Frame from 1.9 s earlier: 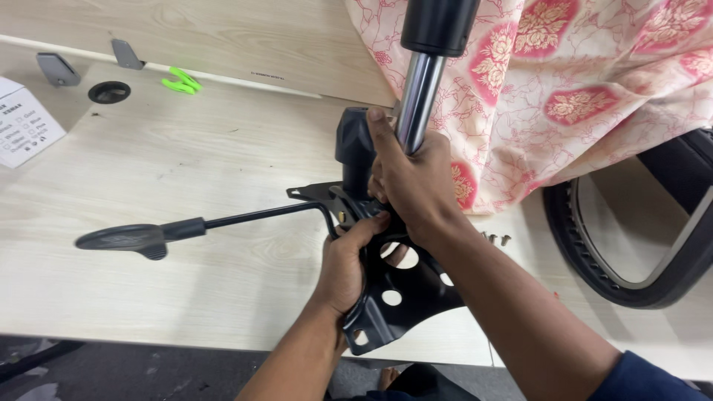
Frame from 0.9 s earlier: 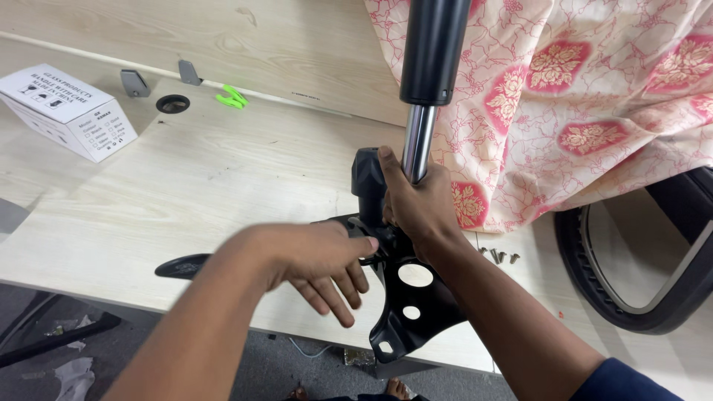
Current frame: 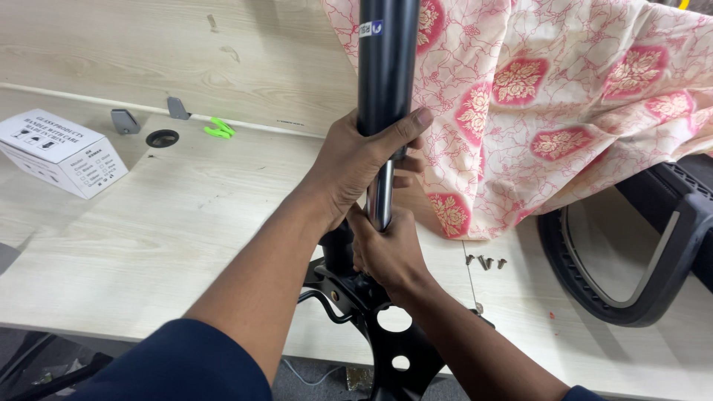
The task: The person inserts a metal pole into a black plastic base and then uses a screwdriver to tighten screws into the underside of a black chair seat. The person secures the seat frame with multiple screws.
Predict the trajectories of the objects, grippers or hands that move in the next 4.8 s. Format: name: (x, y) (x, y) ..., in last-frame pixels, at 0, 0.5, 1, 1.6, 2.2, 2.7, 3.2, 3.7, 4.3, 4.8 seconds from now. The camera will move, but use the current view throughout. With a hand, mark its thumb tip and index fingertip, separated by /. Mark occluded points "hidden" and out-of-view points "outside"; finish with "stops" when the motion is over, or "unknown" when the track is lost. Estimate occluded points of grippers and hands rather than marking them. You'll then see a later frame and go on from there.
chair base with metal pole and black mounting plate: (377, 228) (359, 235) (355, 241) (341, 227) (329, 227) (316, 212) (313, 211) (306, 209) (301, 206) (298, 214)
left hand: (430, 118)/(415, 130) (389, 151)/(372, 152) (382, 163)/(364, 160) (366, 151)/(346, 149) (365, 147)/(346, 145) (365, 143)/(345, 142) (366, 147)/(351, 149) (365, 151)/(347, 153) (365, 143)/(343, 147) (358, 211)/(325, 193)
right hand: (349, 211)/(363, 236) (336, 231)/(344, 255) (332, 234)/(341, 257) (318, 228)/(320, 213) (376, 277)/(394, 275) (401, 277)/(397, 280) (404, 267)/(397, 270) (408, 273)/(399, 262) (414, 283)/(401, 288) (432, 272)/(416, 277)

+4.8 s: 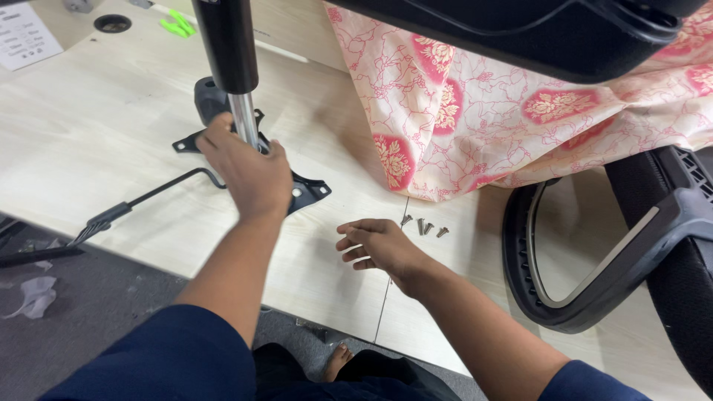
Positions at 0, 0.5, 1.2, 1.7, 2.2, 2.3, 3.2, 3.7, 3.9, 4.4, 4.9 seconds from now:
black-handled screwdriver: hidden outside outside outside outside outside (709, 155) (697, 136) (694, 140) (683, 146) outside
black chair seat with armrests: (674, 228) (674, 228) (674, 228) (674, 228) (674, 228) (674, 228) outside outside outside outside outside
pink floral cloth: (529, 111) (529, 111) (529, 111) (529, 111) (529, 111) (529, 111) (606, 84) (583, 64) (581, 63) outside (649, 105)
left hand: (275, 149)/(233, 121) (365, 226)/(364, 215) (480, 273)/(481, 267) (674, 234)/(663, 225) outside outside (676, 115)/(650, 103) (645, 77)/(630, 64) (628, 75)/(619, 68) (644, 72)/(617, 62) (643, 112)/(593, 90)
right hand: (351, 231)/(339, 234) (378, 237)/(364, 241) (491, 285)/(472, 278) outside/(691, 237) outside outside outside (705, 142)/(708, 129) (702, 144)/(710, 127) (694, 152)/(702, 130) outside

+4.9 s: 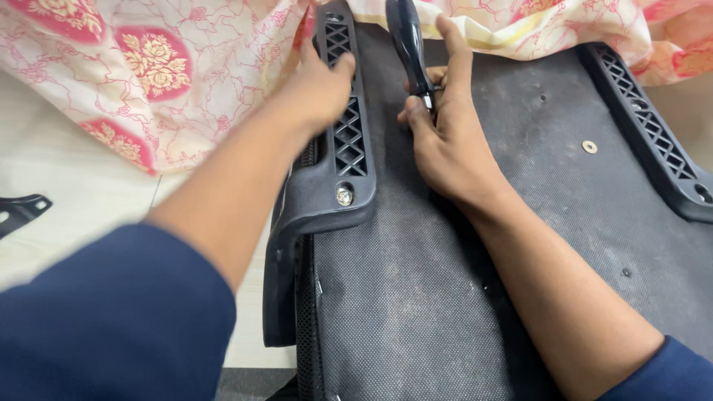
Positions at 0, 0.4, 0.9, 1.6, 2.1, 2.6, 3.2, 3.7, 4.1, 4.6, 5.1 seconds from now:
black-handled screwdriver: (424, 94) (438, 129) (476, 129) (433, 155) (439, 152) (504, 122) (503, 76) (520, 35) (528, 36) (559, 42) (584, 40)
black chair seat with armrests: (496, 228) (502, 244) (491, 248) (476, 242) (476, 246) (478, 243) (481, 240) (480, 234) (474, 234) (476, 229) (475, 226)
pink floral cloth: (212, 56) (212, 56) (212, 56) (212, 56) (212, 56) (212, 56) (326, 26) (319, 7) (312, 15) (324, 9) outside
left hand: (351, 57)/(303, 33) (373, 150)/(315, 113) (331, 157)/(299, 181) (322, 158)/(292, 210) (328, 154)/(300, 212) (337, 148)/(301, 187) (462, 177)/(439, 142) (461, 174)/(441, 147) (446, 167)/(432, 144) stops
right hand: (414, 107)/(446, 23) (433, 91)/(452, 66) (498, 91)/(501, 71) (422, 118)/(438, 107) (425, 153)/(455, 106) (511, 133)/(497, 103) (508, 89)/(501, 62) (518, 52)/(532, 37) (523, 49)/(522, 34) (557, 56)/(574, 45) (570, 35)/(581, 43)

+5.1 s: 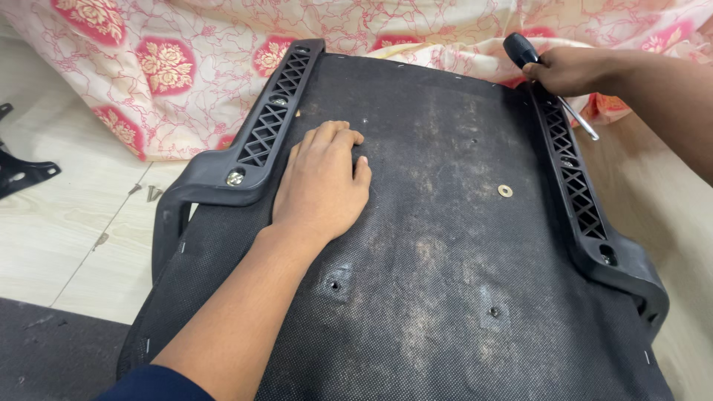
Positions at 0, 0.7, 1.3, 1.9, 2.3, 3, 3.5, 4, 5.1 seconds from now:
black-handled screwdriver: (543, 78) (459, 115) (253, 103) (177, 97) (233, 84) (245, 78) (261, 92) (215, 80) (199, 79)
black chair seat with armrests: (409, 234) (428, 242) (406, 272) (404, 263) stops
silver armrest screw: (235, 178) (235, 178) (235, 178) (235, 178) (239, 201) (254, 194) (254, 186) (256, 184) (249, 179)
left hand: (362, 160)/(356, 139) (337, 158)/(335, 138) (236, 220)/(235, 165) (244, 214)/(238, 186) (245, 214)/(239, 194) (247, 214)/(238, 182) (243, 201)/(240, 180) (244, 199)/(234, 165) (231, 190)/(238, 175)
right hand: (525, 70)/(540, 80) (435, 104)/(447, 105) (244, 70)/outside (178, 67)/outside (216, 104)/outside (214, 88)/(260, 13) (235, 84)/(278, 35) (183, 98)/(218, 68) (191, 96)/(184, 72)

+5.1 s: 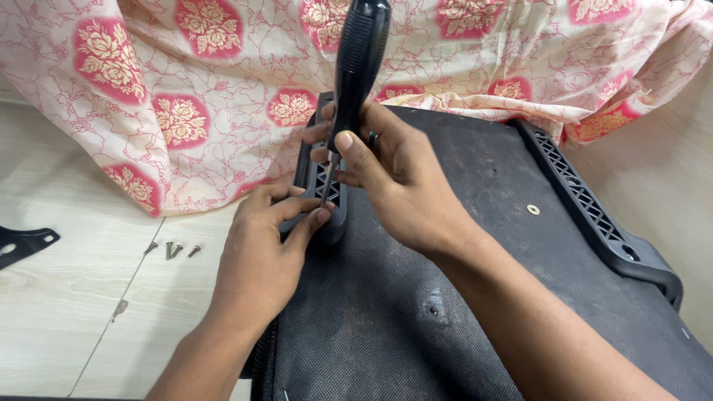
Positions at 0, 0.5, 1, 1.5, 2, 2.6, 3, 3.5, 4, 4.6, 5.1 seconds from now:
black-handled screwdriver: (344, 123) (356, 115) (342, 116) (325, 122) (337, 120) (332, 119) (352, 122) (361, 118) (368, 125) (345, 128) (349, 137)
silver armrest screw: (322, 208) (325, 211) (320, 217) (320, 218) (322, 219) (319, 232) (320, 232) (325, 221) stops
left hand: (327, 215)/(324, 203) (333, 218)/(325, 204) (335, 222)/(320, 211) (334, 225)/(318, 215) (333, 228)/(321, 219) (341, 247)/(295, 189) (288, 180)/(320, 213) (326, 188)/(330, 217) (331, 192)/(333, 212) (333, 192)/(337, 218) (334, 190)/(333, 212)
right hand: (344, 135)/(323, 118) (326, 123)/(331, 127) (316, 134)/(318, 145) (311, 162)/(311, 136) (325, 149)/outside (300, 121)/outside (319, 138)/(376, 2) (323, 130)/outside (336, 134)/(386, 13) (319, 103)/(342, 26) (357, 83)/(355, 37)

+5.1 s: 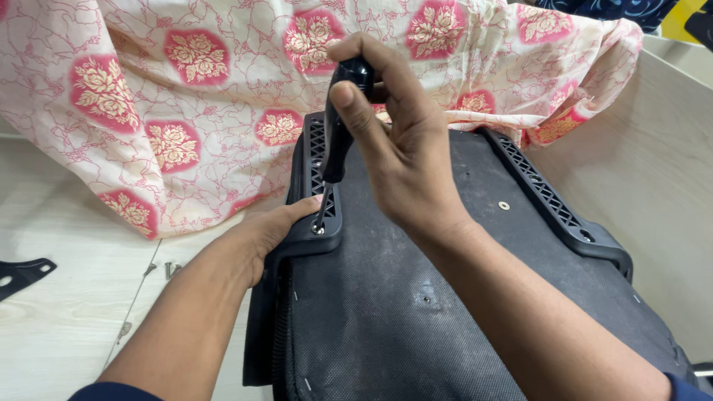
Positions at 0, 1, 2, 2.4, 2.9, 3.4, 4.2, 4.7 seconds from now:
black-handled screwdriver: (339, 143) (348, 129) (329, 122) (338, 106) (345, 110) (333, 105) (355, 111) (339, 111)
silver armrest screw: (319, 228) (339, 218) (340, 213) (331, 205) (327, 205) stops
left hand: (321, 198)/(320, 222) (328, 193)/(330, 211) (326, 190)/(329, 208) (322, 189)/(325, 207) (314, 200)/(325, 214) (311, 193)/(320, 203) (315, 191)/(323, 209) (315, 190)/(324, 187)
right hand: (344, 94)/(338, 55) (335, 82)/(341, 44) (302, 103)/(333, 13) (312, 103)/outside (317, 136)/(327, 102) (330, 131)/(314, 103) (353, 125)/(333, 103) (325, 138)/(324, 108)

